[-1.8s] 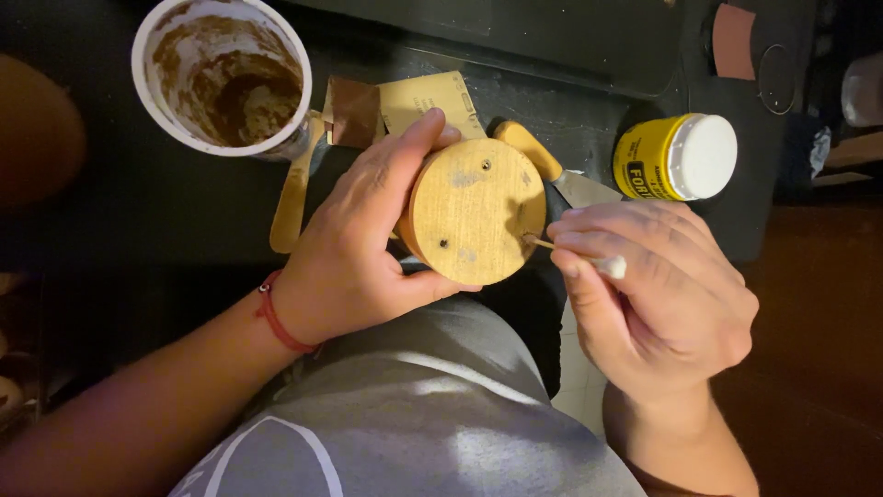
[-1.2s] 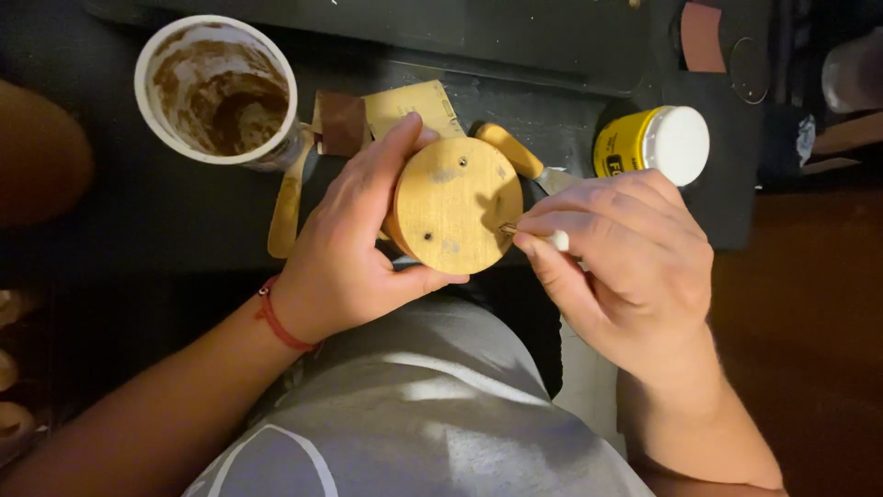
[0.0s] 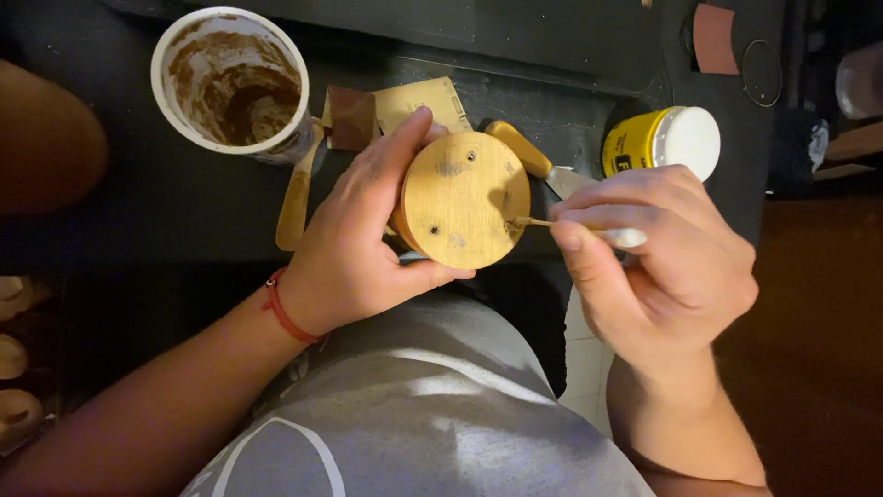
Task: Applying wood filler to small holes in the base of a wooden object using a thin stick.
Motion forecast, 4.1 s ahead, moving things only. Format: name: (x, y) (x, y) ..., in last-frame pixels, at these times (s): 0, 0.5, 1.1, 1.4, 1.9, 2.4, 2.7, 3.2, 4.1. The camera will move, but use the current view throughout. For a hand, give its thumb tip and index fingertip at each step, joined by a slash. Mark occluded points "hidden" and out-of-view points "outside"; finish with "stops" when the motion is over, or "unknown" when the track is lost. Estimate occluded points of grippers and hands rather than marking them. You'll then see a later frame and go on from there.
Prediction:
thin wooden cotton swab: (575, 229) (563, 231) (555, 234) (594, 225) (564, 137) (502, 199) (484, 184) (470, 181) (497, 240)
right hand: (560, 214)/(571, 238) (553, 221)/(560, 237) (545, 219)/(557, 236) (576, 210)/(588, 234) (569, 137)/(554, 140) (498, 185)/(500, 207) (476, 170)/(488, 199) (463, 168)/(468, 185) (496, 241)/(486, 226)

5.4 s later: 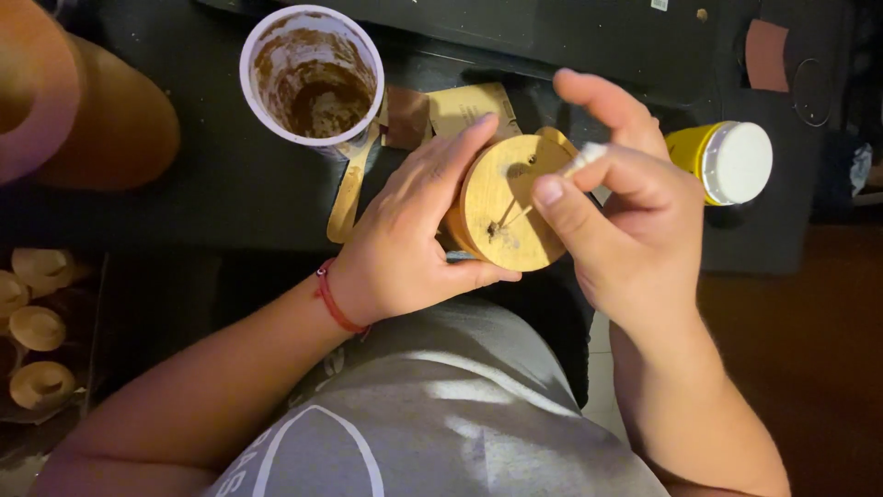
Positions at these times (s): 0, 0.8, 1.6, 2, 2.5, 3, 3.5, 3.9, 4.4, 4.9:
round wooden cup with holes in its base: (517, 203) (482, 212) (480, 223) (522, 202) (520, 196) stops
thin wooden cotton swab: (549, 191) (509, 151) (493, 143) (609, 155) (578, 233) (547, 227) (556, 228) (549, 227) (559, 219) (547, 229)
right hand: (538, 177)/(551, 207) (497, 159)/(525, 198) (479, 162)/(513, 194) (571, 167)/(582, 176) (545, 233)/(585, 230) (526, 224)/(543, 221) (529, 223)/(550, 221) (523, 225)/(539, 222) (534, 214)/(568, 218) (522, 222)/(540, 231)

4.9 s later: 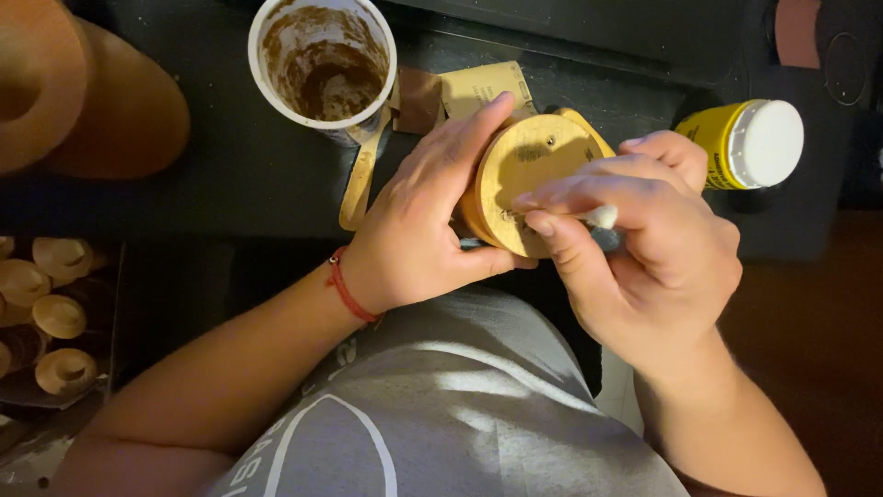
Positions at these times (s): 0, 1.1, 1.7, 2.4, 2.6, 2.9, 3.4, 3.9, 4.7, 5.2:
thin wooden cotton swab: (566, 215) (604, 211) (591, 209) (602, 210) (571, 215) (569, 214) (594, 217) (572, 218) (565, 209) (578, 212)
right hand: (540, 208)/(558, 217) (571, 199)/(590, 214) (559, 199)/(590, 208) (564, 200)/(591, 206) (541, 204)/(558, 219) (540, 207)/(566, 216) (560, 205)/(589, 213) (537, 208)/(562, 221) (540, 203)/(561, 216) (545, 205)/(571, 215)

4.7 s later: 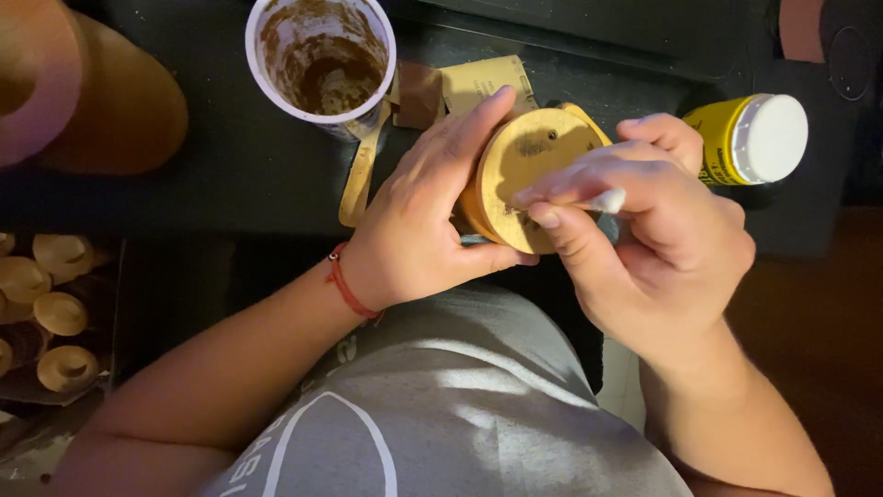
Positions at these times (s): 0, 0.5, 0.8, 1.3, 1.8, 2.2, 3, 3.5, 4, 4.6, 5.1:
thin wooden cotton swab: (570, 204) (583, 207) (581, 198) (586, 210) (551, 225) (560, 217) (593, 222) (593, 236) (546, 237) (557, 221) (558, 186)
right hand: (544, 198)/(566, 211) (549, 200)/(576, 211) (552, 191)/(579, 197) (552, 203)/(577, 217) (536, 213)/(538, 221) (556, 216)/(560, 215) (563, 192)/(612, 243) (575, 229)/(590, 228) (557, 253)/(561, 250) (622, 214)/(569, 213) (576, 173)/(566, 176)

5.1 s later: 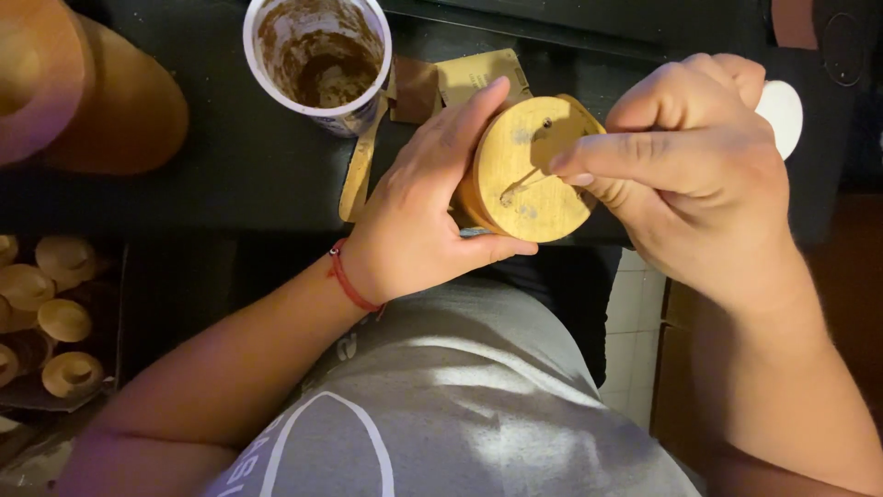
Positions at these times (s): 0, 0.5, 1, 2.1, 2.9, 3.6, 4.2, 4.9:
thin wooden cotton swab: (550, 174) (554, 180) (561, 188) (550, 206) (553, 205) (554, 204) (561, 199) (554, 203)
right hand: (568, 160)/(559, 163) (576, 157)/(563, 167) (586, 164)/(571, 176) (568, 194)/(581, 202) (560, 190)/(612, 211) (560, 190)/(610, 209) (565, 190)/(618, 203) (558, 185)/(603, 203)

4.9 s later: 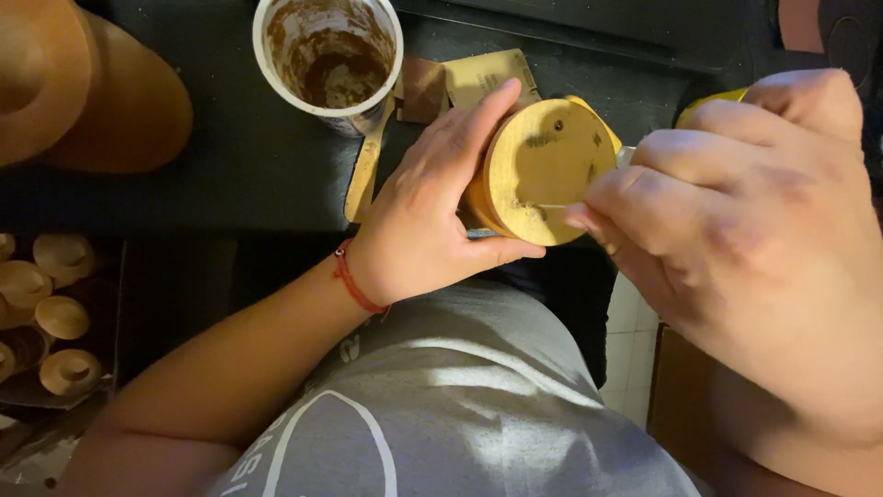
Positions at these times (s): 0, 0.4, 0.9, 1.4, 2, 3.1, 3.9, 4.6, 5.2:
thin wooden cotton swab: (561, 207) (593, 203) (595, 128) (592, 135) (594, 139) (636, 215) (645, 216) (668, 187) (669, 194)
right hand: (565, 189)/(611, 208) (605, 200)/(633, 193) (608, 132)/(600, 121) (613, 133)/(604, 135) (617, 145)/(610, 134) (677, 222)/(658, 227) (643, 219)/(634, 212) (662, 180)/(649, 187) (659, 188)/(646, 194)

